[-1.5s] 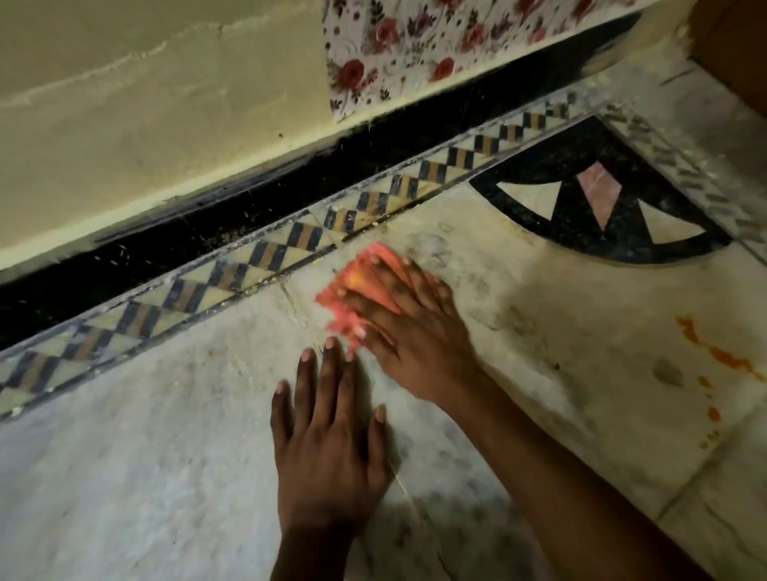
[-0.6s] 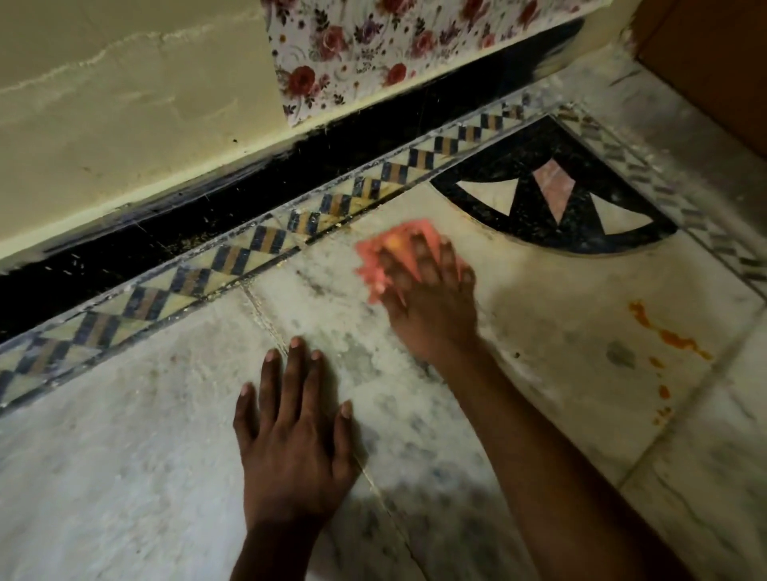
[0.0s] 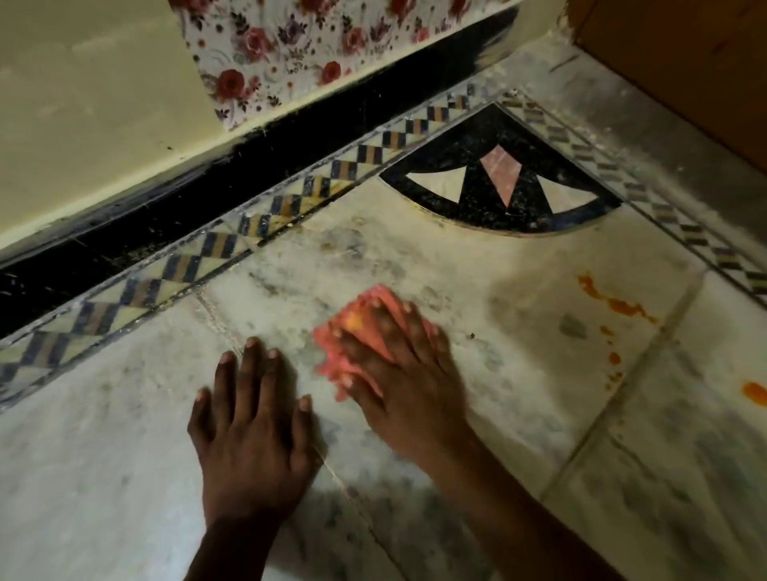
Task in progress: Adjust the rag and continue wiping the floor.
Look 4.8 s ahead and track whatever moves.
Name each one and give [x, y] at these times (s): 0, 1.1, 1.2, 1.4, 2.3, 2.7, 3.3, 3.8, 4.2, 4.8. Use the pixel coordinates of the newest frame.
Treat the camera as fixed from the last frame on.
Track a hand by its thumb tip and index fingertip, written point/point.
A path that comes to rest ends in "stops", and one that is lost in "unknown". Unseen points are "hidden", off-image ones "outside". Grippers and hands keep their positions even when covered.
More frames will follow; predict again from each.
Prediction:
pink rag with yellow stars: [366, 333] [513, 388] [552, 334] [507, 417] [578, 297] [577, 232] [534, 263] [562, 300] [602, 294] [620, 400]
left hand: [300, 401]/[266, 355] [312, 413]/[287, 366] [317, 423]/[300, 379] [400, 467]/[378, 398] [486, 408]/[465, 358] [479, 406]/[461, 358] [483, 406]/[459, 358] [485, 408]/[461, 358] [486, 408]/[462, 358] [501, 421]/[471, 368]
right hand: [348, 378]/[339, 330] [499, 420]/[498, 374] [526, 351]/[536, 317] [499, 458]/[490, 401] [562, 330]/[557, 289] [544, 247]/[559, 217] [519, 292]/[515, 255] [547, 331]/[541, 293] [575, 318]/[580, 281] [603, 442]/[609, 387]

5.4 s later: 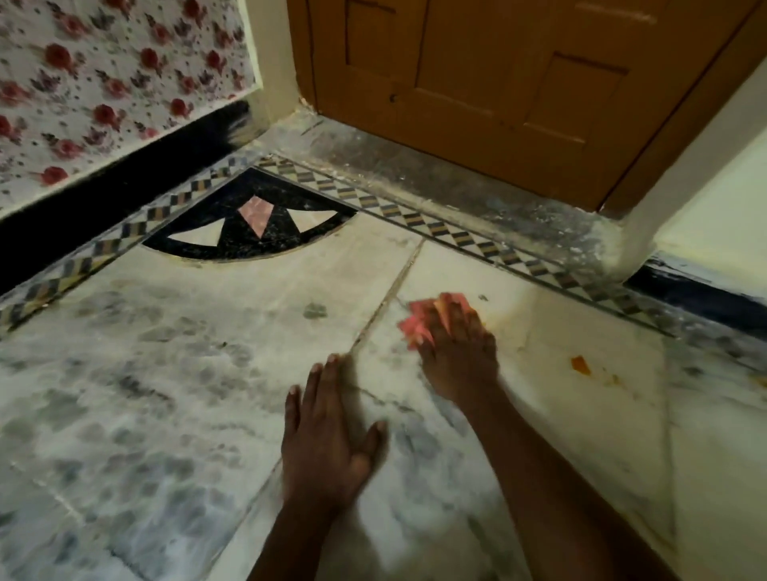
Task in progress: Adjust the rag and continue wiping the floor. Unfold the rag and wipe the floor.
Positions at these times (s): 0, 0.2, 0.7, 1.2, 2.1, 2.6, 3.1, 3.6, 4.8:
pink rag with yellow stars: [436, 317] [391, 333] [421, 302] [412, 317] [459, 397] [512, 474] [545, 522] outside outside
left hand: [382, 420]/[338, 360] [380, 424]/[343, 368] [382, 420]/[346, 368] [381, 421]/[346, 368] [385, 421]/[346, 367] [392, 437]/[364, 389] [459, 498]/[439, 457] outside outside
right hand: [423, 342]/[430, 317] [380, 368]/[378, 323] [406, 330]/[402, 297] [404, 350]/[396, 312] [451, 440]/[443, 389] [510, 522]/[498, 467] [556, 551]/[525, 505] outside/[672, 569] outside/[696, 570]

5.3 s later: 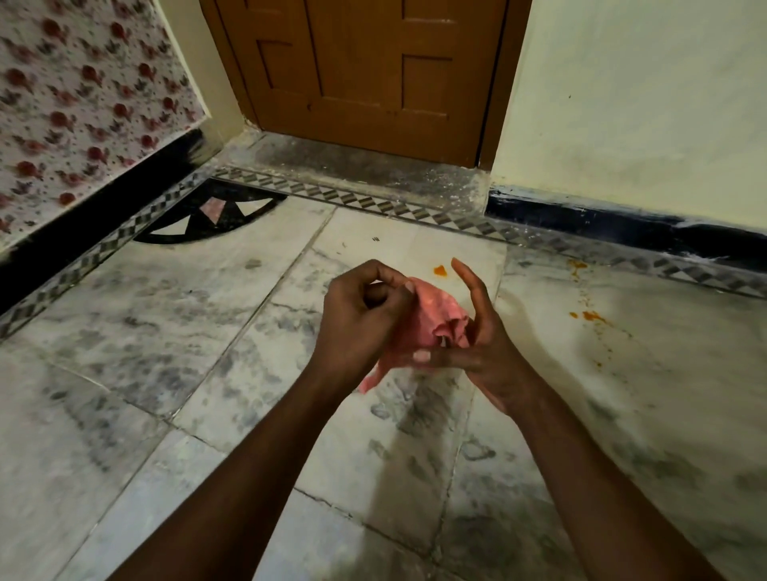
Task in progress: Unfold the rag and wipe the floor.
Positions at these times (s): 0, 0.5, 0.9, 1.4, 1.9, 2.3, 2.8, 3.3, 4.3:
pink rag with yellow stars: [422, 323] [424, 394] [429, 365] [439, 378] [438, 357] [454, 353] [433, 353] [469, 349] [648, 399]
left hand: [403, 285]/[406, 294] [381, 312]/[375, 319] [395, 339]/[394, 343] [398, 354]/[388, 344] [410, 365]/[409, 345] [425, 334]/[425, 337] [376, 370]/[369, 347] [357, 372]/[344, 349] [471, 385]/[464, 358]
right hand: [412, 366]/[441, 270] [442, 333]/[432, 331] [435, 375]/[459, 312] [446, 362]/[462, 324] [445, 370]/[452, 348] [469, 343]/[474, 328] [437, 353]/[447, 337] [449, 368]/[450, 337] [608, 400]/[614, 369]

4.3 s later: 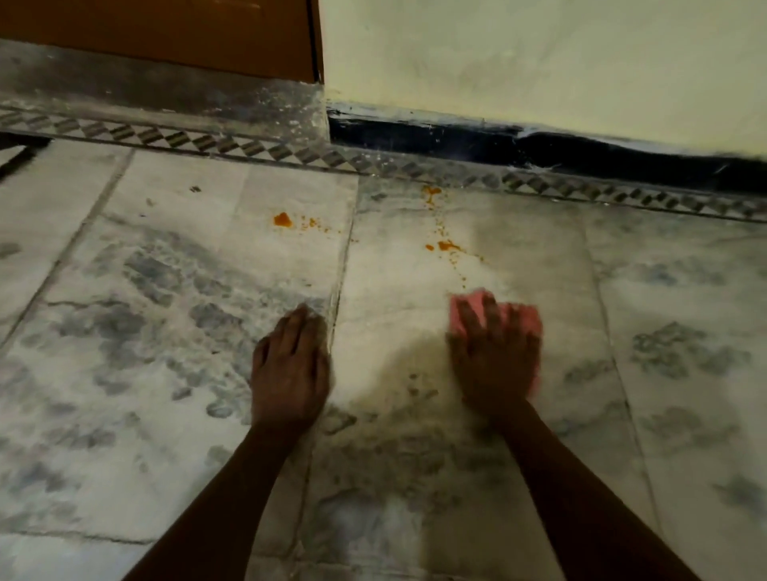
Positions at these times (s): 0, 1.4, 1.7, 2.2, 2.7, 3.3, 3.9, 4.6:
pink rag with yellow stars: [495, 323] [461, 227] [473, 222] [466, 193] [454, 184] [412, 241] [418, 266] [369, 178]
left hand: [322, 353]/[315, 322] [335, 287]/[318, 253] [334, 286]/[318, 254] [334, 283]/[316, 254] [335, 286]/[319, 254] [336, 284]/[319, 255] [280, 258]/[259, 235] [214, 258]/[202, 241]
right hand: [461, 333]/[466, 299] [424, 220]/[444, 202] [442, 215]/[463, 198] [432, 182]/[454, 170] [418, 176]/[436, 161] [381, 257]/[388, 226] [389, 277]/[398, 249] [340, 170]/[356, 153]

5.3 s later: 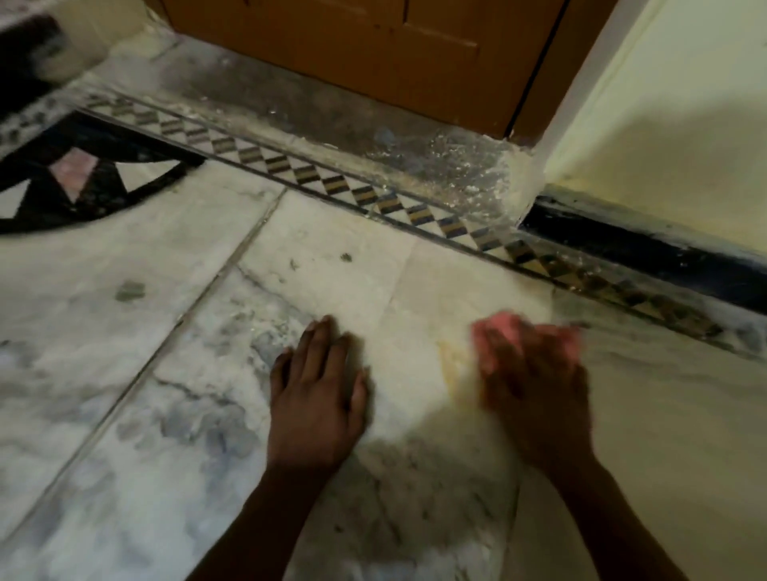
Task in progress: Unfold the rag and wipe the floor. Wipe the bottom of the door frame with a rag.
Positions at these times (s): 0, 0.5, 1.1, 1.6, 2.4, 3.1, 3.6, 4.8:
pink rag with yellow stars: [521, 345] [504, 345] [530, 317] [513, 334] [486, 360] [347, 257] [378, 348] hidden
left hand: [359, 374]/[344, 339] [358, 372]/[344, 336] [353, 370]/[343, 335] [353, 373]/[343, 335] [261, 351]/[250, 313] [258, 345]/[248, 307] [257, 342]/[247, 306] unknown
right hand: [489, 367]/[486, 325] [475, 371]/[475, 327] [483, 318]/[499, 285] [470, 341]/[485, 304] [447, 367]/[458, 324] [319, 280]/[316, 238] [353, 383]/[343, 338] unknown

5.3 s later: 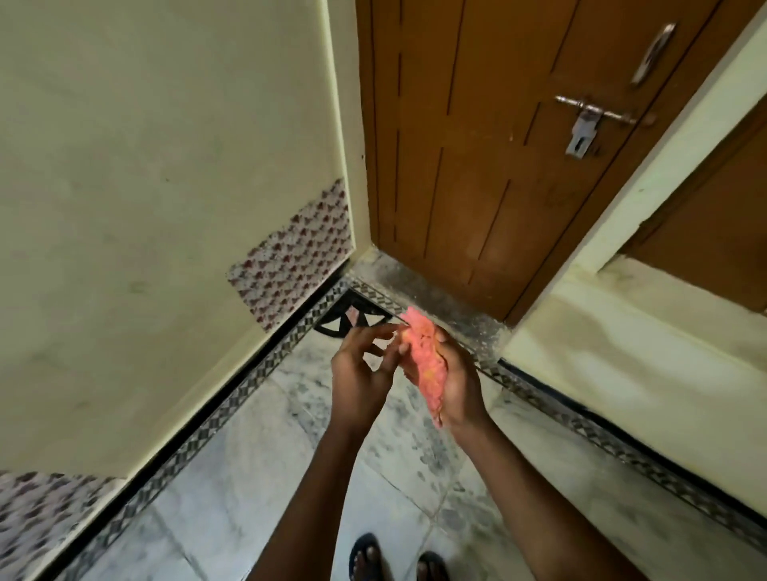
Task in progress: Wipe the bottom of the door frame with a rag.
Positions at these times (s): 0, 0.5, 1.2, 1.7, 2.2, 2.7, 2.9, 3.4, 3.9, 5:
pink rag with yellow stars: [424, 357] [414, 370] [487, 366] [492, 366] [515, 309] [522, 341] [531, 349] [603, 334] [675, 300] [665, 257]
left hand: [403, 345]/[398, 332] [399, 341]/[402, 335] [485, 327]/[531, 291] [517, 339]/[554, 304] [497, 323]/[496, 332] [494, 325]/[486, 319] [511, 332]/[487, 307] [554, 316]/[570, 307] [654, 292]/[631, 265] [657, 244]/[647, 251]
right hand: [426, 332]/[405, 318] [415, 323]/[393, 309] [503, 338]/[469, 372] [537, 297]/[500, 332] [514, 299]/[515, 290] [515, 333]/[520, 299] [538, 338]/[555, 316] [621, 328]/[637, 321] [695, 267]/[703, 270] [678, 264]/[677, 250]

